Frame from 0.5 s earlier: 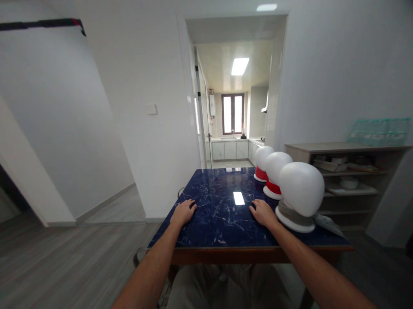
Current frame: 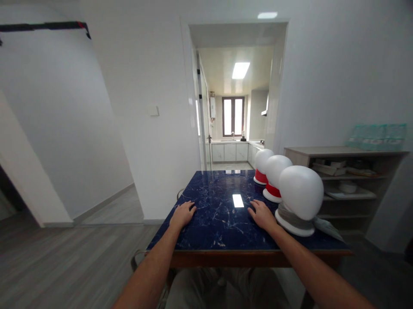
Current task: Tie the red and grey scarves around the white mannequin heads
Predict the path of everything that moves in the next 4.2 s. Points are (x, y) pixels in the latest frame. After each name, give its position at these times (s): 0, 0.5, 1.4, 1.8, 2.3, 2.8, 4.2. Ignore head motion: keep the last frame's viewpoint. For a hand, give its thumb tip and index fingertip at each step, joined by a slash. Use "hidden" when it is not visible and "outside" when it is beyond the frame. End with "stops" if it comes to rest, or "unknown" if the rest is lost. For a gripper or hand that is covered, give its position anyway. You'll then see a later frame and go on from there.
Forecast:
white mannequin head: (301, 196) (301, 196) (290, 195) (253, 177) (226, 168) (224, 175) (225, 174)
grey scarf: (297, 219) (297, 219) (297, 219) (260, 199) (249, 191) (246, 194) (280, 208)
left hand: (195, 208)/(195, 204) (196, 207)/(195, 204) (196, 208)/(196, 204) (197, 208)/(196, 204) (197, 209)/(196, 204) (197, 208)/(196, 204) (227, 199)/(219, 191)
right hand: (249, 209)/(249, 204) (271, 178)/(283, 159) (277, 184)/(289, 168) (243, 171)/(253, 152) (218, 163)/(227, 149) (214, 167)/(223, 155) (235, 193)/(236, 194)

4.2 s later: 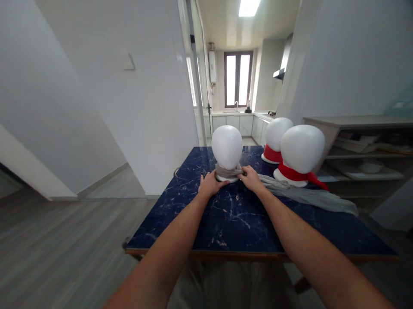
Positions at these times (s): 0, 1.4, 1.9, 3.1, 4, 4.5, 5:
white mannequin head: (227, 150) (226, 151) (225, 152) (227, 152) (191, 141) stops
grey scarf: (290, 191) hidden (313, 219) (268, 208) (263, 205) stops
left hand: (229, 181)/(219, 171) (223, 183)/(218, 173) (198, 183)/(200, 183) (227, 185)/(217, 169) (200, 158)/(187, 154) unknown

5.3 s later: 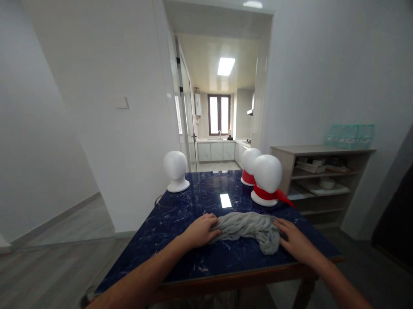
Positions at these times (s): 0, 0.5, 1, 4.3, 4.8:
white mannequin head: (267, 177) (267, 177) (267, 178) (216, 178) (216, 178)
grey scarf: (247, 227) (229, 245) stops
left hand: (222, 232)/(222, 229) (193, 213)/(194, 216) (185, 206)/(187, 207) (219, 210)/(209, 194) (217, 210)/(212, 194)
right hand: (279, 237)/(270, 224) (274, 202)/(276, 194) (262, 189)/(268, 180) unknown

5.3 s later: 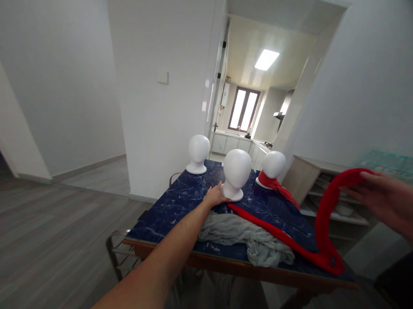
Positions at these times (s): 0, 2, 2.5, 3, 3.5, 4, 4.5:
white mannequin head: (236, 172) (191, 158) stops
left hand: (231, 201)/(225, 183) (195, 176)/(185, 164) unknown

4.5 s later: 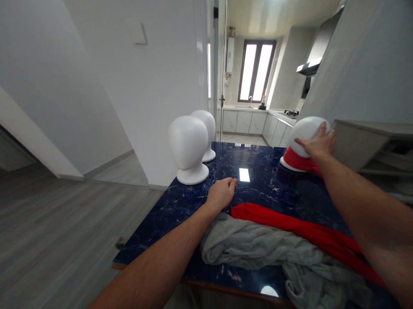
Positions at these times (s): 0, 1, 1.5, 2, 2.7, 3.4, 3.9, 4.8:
white mannequin head: (308, 140) (305, 139) (280, 139) (257, 156) stops
light red scarf: (301, 162) (297, 161) (278, 167) (257, 187) (260, 187) (282, 204) (330, 221) (283, 216)
left hand: (235, 180)/(236, 189) (237, 181)/(237, 190) (240, 185)/(236, 177) (246, 200)/(245, 175) (247, 198)/(240, 173) (248, 197)/(238, 174) (235, 187)/(234, 175) (220, 174)/(222, 178)
right hand: (293, 139)/(322, 123) (290, 140)/(321, 122) (273, 140)/(302, 116) (250, 156)/(275, 132) (268, 189)/(267, 182) (310, 221)/(325, 223) unknown

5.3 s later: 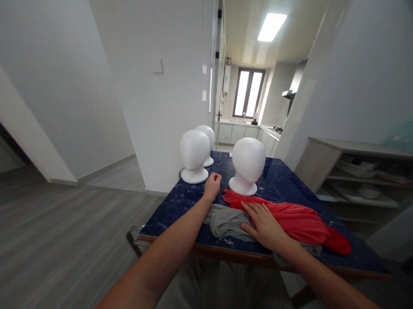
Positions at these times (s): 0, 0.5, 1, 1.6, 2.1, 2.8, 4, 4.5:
white mannequin head: (248, 163) (248, 163) (247, 162) (247, 160) (221, 164) (173, 173) stops
left hand: (220, 176)/(221, 179) (220, 181)/(222, 175) (243, 192)/(232, 172) (248, 182)/(237, 169) unknown
right hand: (241, 225)/(240, 205) (316, 193)/(315, 196) (310, 197)/(318, 198) stops

